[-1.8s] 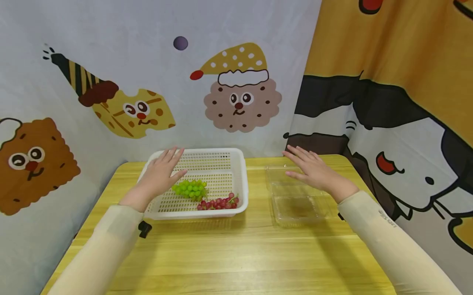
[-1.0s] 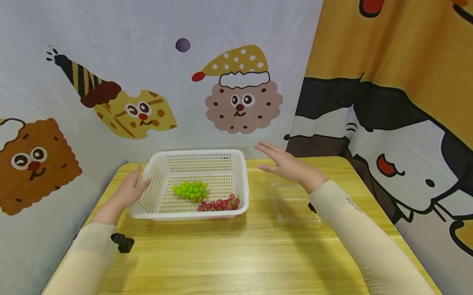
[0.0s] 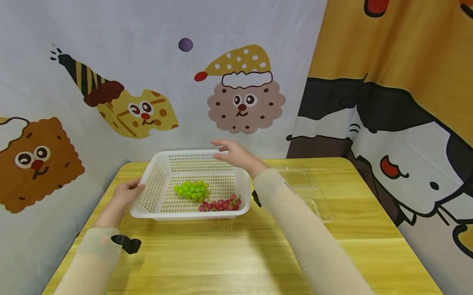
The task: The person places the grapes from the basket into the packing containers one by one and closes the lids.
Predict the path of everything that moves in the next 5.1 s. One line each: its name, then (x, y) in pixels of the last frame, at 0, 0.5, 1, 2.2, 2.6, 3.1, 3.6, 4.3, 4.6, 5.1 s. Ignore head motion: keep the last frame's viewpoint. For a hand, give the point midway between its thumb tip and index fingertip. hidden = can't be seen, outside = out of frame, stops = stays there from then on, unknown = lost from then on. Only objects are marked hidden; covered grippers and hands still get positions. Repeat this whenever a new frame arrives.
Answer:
bunch of green grapes: (193, 191) (193, 191) (193, 191) (193, 191) (193, 191) (193, 190) (193, 191) (194, 191) (195, 189) (197, 179)
right hand: (212, 149) (202, 160) (195, 170) (194, 183) (195, 186) (194, 187) (194, 189) (196, 189) (197, 185) (196, 174)

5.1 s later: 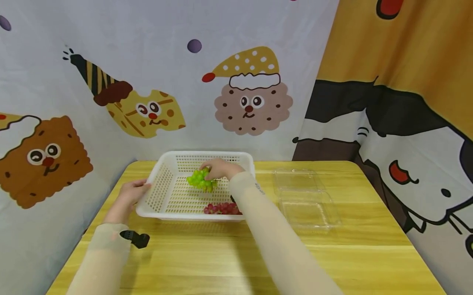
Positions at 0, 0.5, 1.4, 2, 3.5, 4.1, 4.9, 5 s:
bunch of green grapes: (202, 179) (206, 171) (225, 165) (253, 168) (310, 190) (305, 198) (304, 204) (304, 204)
right hand: (202, 174) (206, 167) (228, 160) (258, 164) (315, 187) (309, 196) (310, 205) (310, 205)

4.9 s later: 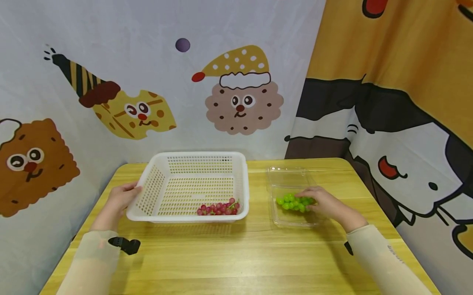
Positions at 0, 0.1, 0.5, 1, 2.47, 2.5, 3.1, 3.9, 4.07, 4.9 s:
right hand: (302, 202) (303, 202) (303, 201) (304, 197) (242, 167) (240, 166) (207, 165) (198, 179) (201, 185) (216, 207)

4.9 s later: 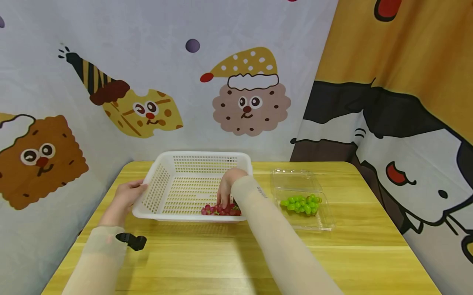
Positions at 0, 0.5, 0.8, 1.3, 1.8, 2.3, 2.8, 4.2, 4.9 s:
bunch of red grapes: (222, 210) (221, 210) (211, 202) (210, 201) (207, 195) (205, 189) (206, 178) (236, 167) (265, 173)
right hand: (221, 207) (221, 206) (212, 199) (217, 198) (210, 189) (207, 184) (204, 173) (241, 162) (275, 169)

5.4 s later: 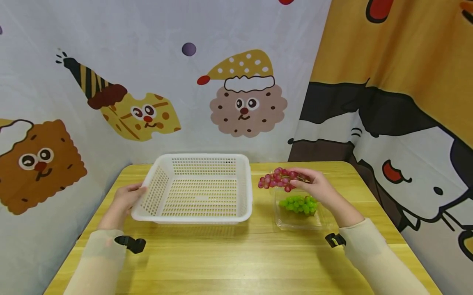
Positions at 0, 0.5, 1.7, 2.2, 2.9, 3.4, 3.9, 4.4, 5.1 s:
bunch of red grapes: (279, 179) (294, 192) (298, 206) (295, 209) (294, 214) (294, 213) (296, 212) (297, 212) (300, 212)
right hand: (290, 176) (305, 188) (307, 201) (302, 205) (305, 217) (304, 218) (310, 216) (308, 215) (316, 203)

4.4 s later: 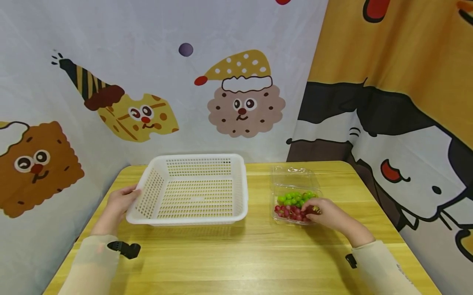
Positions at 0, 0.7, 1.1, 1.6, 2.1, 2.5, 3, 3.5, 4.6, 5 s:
left hand: (139, 188) (138, 188) (135, 181) (198, 164) (269, 180) (281, 191) (273, 200) (276, 202) stops
right hand: (306, 215) (315, 203) (324, 194) (329, 189) (326, 184) (325, 182) (321, 187) (317, 179) (331, 169) (333, 187)

